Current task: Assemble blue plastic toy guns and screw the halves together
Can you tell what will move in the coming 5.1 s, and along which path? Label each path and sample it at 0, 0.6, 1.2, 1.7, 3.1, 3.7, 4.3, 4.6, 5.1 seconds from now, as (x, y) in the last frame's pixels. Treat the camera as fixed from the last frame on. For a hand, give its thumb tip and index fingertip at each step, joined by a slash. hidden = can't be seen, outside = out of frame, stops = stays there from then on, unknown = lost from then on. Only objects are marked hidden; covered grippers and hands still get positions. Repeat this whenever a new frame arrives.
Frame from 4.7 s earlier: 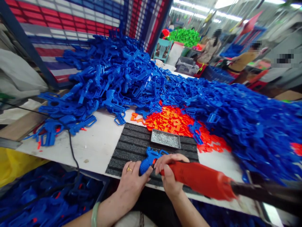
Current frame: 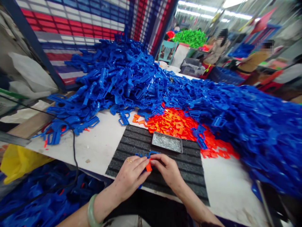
blue toy gun half: (147, 158) (147, 159) (147, 159) (147, 159) (147, 158) (153, 160) (152, 160) (150, 163) (151, 166)
orange plastic trigger: (149, 166) (145, 166) (145, 164) (145, 163) (145, 163) (152, 160) stops
blue toy gun half: (200, 136) (200, 136) (200, 136) (200, 136) (200, 136) (199, 135) (183, 137) (168, 149) (152, 162)
left hand: (147, 171)/(150, 161) (146, 170)/(149, 165) (141, 171)/(146, 164) (141, 168)/(146, 163) (147, 179)/(147, 162) (149, 177)/(148, 161) (150, 175)/(153, 161) (148, 176)/(149, 159) (144, 173)/(144, 165)
right hand: (152, 161)/(149, 159) (151, 163)/(147, 161) (150, 163)/(145, 162) (150, 164)/(147, 163) (149, 162)/(146, 161) (195, 141)/(200, 136) (201, 141)/(192, 141) (186, 148)/(178, 152) (166, 168)/(163, 156)

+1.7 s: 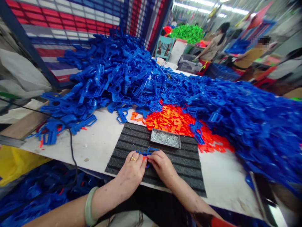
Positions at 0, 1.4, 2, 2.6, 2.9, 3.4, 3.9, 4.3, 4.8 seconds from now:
blue toy gun half: (146, 155) (146, 155) (152, 156) (151, 156) (149, 159) (150, 162) (150, 159) stops
orange plastic trigger: (144, 159) (144, 159) (151, 156) (151, 156) (151, 156) (151, 158) stops
blue toy gun half: (197, 132) (197, 132) (196, 130) (181, 133) (167, 145) (151, 158) (150, 155) stops
left hand: (140, 165)/(145, 159) (147, 174)/(146, 159) (148, 173)/(147, 158) (150, 171)/(151, 157) (148, 172)/(148, 155) (143, 169)/(143, 161) (142, 171)/(143, 158) (145, 173)/(145, 162) (143, 175)/(145, 162)
right hand: (149, 160)/(146, 159) (148, 159)/(145, 157) (193, 136)/(198, 131) (198, 136)/(189, 137) (184, 143)/(177, 147) (165, 163)/(161, 152) (163, 159)/(159, 150) stops

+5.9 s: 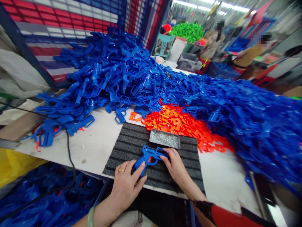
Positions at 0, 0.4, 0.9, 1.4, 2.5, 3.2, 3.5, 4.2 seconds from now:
left hand: (142, 175)/(145, 164) (156, 139)/(155, 142) (159, 133)/(158, 134) (157, 133)/(159, 132) (135, 167)/(135, 169) (136, 167)/(141, 164) (155, 138)/(155, 140) (162, 131)/(159, 133)
right hand: (163, 156)/(162, 150) (167, 141)/(164, 138) (165, 136)/(164, 137) (154, 158)/(152, 157) (163, 139)/(161, 136) (169, 137)/(165, 135) (170, 139)/(167, 136) (161, 154)/(158, 153)

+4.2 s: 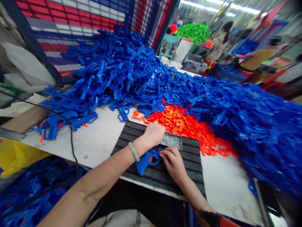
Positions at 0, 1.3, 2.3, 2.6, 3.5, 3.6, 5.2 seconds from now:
left hand: (164, 132)/(161, 133) (145, 142)/(144, 142) (145, 145)/(144, 145) (144, 146)/(144, 144) (145, 145)/(149, 143) (149, 138)/(153, 136) (158, 155)/(156, 156)
right hand: (162, 154)/(159, 153) (170, 137)/(167, 136) (176, 146)/(174, 141) (177, 146)/(176, 141) (174, 155)/(172, 155) (173, 155)/(171, 156) (260, 204)/(245, 175)

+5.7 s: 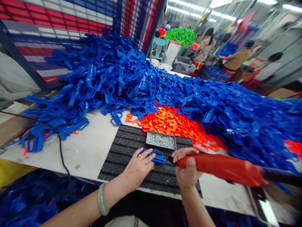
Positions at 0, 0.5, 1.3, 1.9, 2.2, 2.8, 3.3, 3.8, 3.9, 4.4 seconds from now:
red electric screwdriver: (222, 168) (224, 174) (229, 187) (220, 180) (208, 171) (213, 169) (195, 159) (179, 150) (176, 147) (198, 179)
blue toy gun half: (151, 156) (151, 155) (150, 156) (149, 158) (146, 158) (146, 157) (146, 158) stops
left hand: (154, 166)/(154, 168) (155, 166)/(154, 167) (155, 170)/(156, 171) (148, 170)/(151, 161) (141, 177)/(145, 165) stops

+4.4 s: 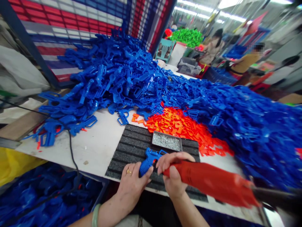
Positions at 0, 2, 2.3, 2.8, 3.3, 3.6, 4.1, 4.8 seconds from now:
red electric screwdriver: (210, 182) (261, 223) (257, 218) (280, 224) stops
blue toy gun half: (122, 116) hidden (121, 114) (145, 149) (155, 165) (153, 161) (150, 164) (150, 164)
orange plastic trigger: hidden hidden hidden hidden (203, 147) (202, 147) (202, 149) (172, 164)
right hand: (170, 164)/(179, 157) outside/(241, 189) (230, 189)/(225, 184) (200, 152)/(197, 152) (204, 145)/(203, 141) (203, 147)/(199, 143) (205, 148)/(202, 146) (174, 159)/(169, 156)

